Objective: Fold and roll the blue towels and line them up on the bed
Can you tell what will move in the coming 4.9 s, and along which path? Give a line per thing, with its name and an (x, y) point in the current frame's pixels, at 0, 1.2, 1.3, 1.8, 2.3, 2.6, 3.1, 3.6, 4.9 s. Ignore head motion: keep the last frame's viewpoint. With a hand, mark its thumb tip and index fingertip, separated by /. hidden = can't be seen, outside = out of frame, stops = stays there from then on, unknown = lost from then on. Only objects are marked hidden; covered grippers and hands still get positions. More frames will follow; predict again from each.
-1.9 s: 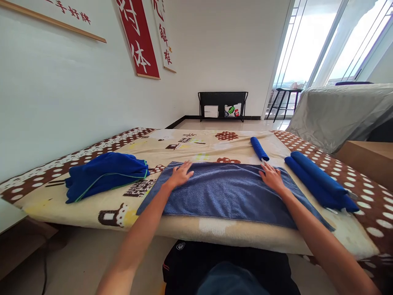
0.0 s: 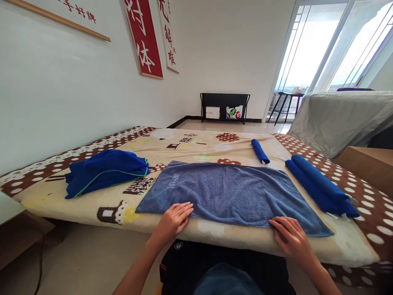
left hand: (187, 215)/(196, 210) (138, 213)/(144, 208) (142, 204)/(148, 199) (189, 168)/(188, 164) (191, 168)/(189, 163) (211, 173)/(211, 167) (216, 173)/(215, 168) (213, 172)/(211, 166) (192, 165)/(188, 163)

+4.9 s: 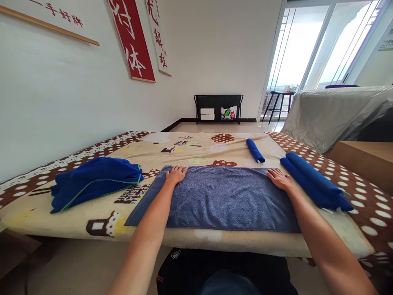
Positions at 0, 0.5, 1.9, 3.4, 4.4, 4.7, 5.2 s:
left hand: (186, 169)/(183, 167) (179, 173)/(177, 169) (178, 170)/(174, 167) (243, 203)/(243, 200) (211, 175)/(212, 170) (221, 175)/(218, 168) (194, 170)/(189, 166)
right hand: (268, 173)/(268, 170) (269, 173)/(270, 170) (269, 173)/(271, 169) (250, 174)/(249, 170) (247, 172)/(250, 167) (224, 177)/(225, 170) (242, 174)/(243, 169)

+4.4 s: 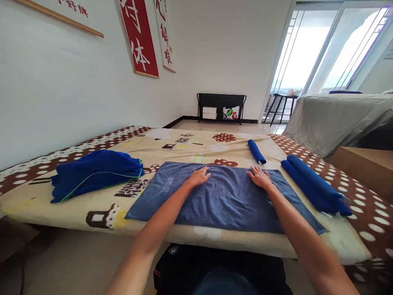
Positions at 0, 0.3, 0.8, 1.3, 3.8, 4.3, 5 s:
left hand: (212, 173)/(213, 168) (221, 174)/(219, 167) (195, 168)/(190, 163) (181, 166)/(172, 163) (131, 213)/(126, 213) (219, 190)/(224, 181) (227, 171)/(224, 166)
right hand: (248, 172)/(250, 168) (225, 176)/(226, 169) (243, 174)/(244, 169) (273, 174)/(275, 171) unknown

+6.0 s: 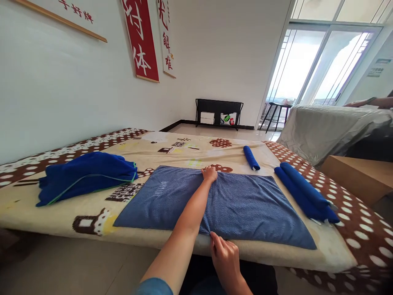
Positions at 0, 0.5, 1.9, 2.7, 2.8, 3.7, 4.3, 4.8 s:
grey-blue towel with white lettering: (212, 200) (211, 200) (225, 157) (219, 171) (220, 167) (218, 173) (219, 180) (219, 208)
left hand: (218, 172)/(215, 169) (218, 168)/(215, 165) (173, 113)/(175, 110) (166, 117)/(166, 115) (167, 116)/(166, 114) (177, 119)/(174, 118) (171, 188)/(172, 184) (167, 241)/(170, 238)
right hand: (216, 240)/(211, 234) (217, 241)/(211, 236) (289, 126)/(286, 124) (277, 129)/(279, 125) (277, 129)/(280, 126) (263, 131)/(267, 132) (270, 187)/(269, 184) (275, 246)/(272, 244)

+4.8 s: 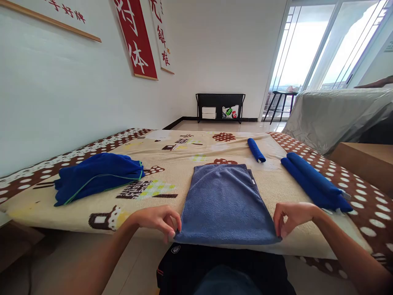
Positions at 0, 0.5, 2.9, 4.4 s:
left hand: (176, 234)/(178, 231) (197, 170)/(194, 170) (202, 166)/(202, 162) (169, 228)/(166, 235)
right hand: (285, 236)/(281, 235) (244, 167)/(246, 167) unknown

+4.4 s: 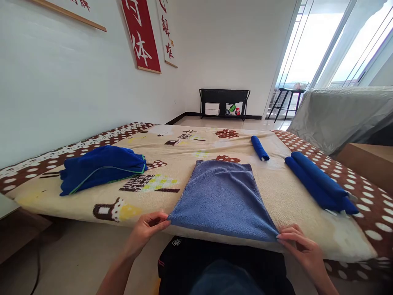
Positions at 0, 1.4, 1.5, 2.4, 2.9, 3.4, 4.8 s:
left hand: (171, 222)/(169, 228) (219, 173)/(220, 166) (220, 174)/(221, 167) unknown
right hand: (280, 242)/(277, 241) (224, 175)/(223, 167) (225, 173)/(226, 166) (248, 166)/(252, 166) (221, 166)/(223, 161) (234, 169)/(237, 162) (237, 168)/(241, 163)

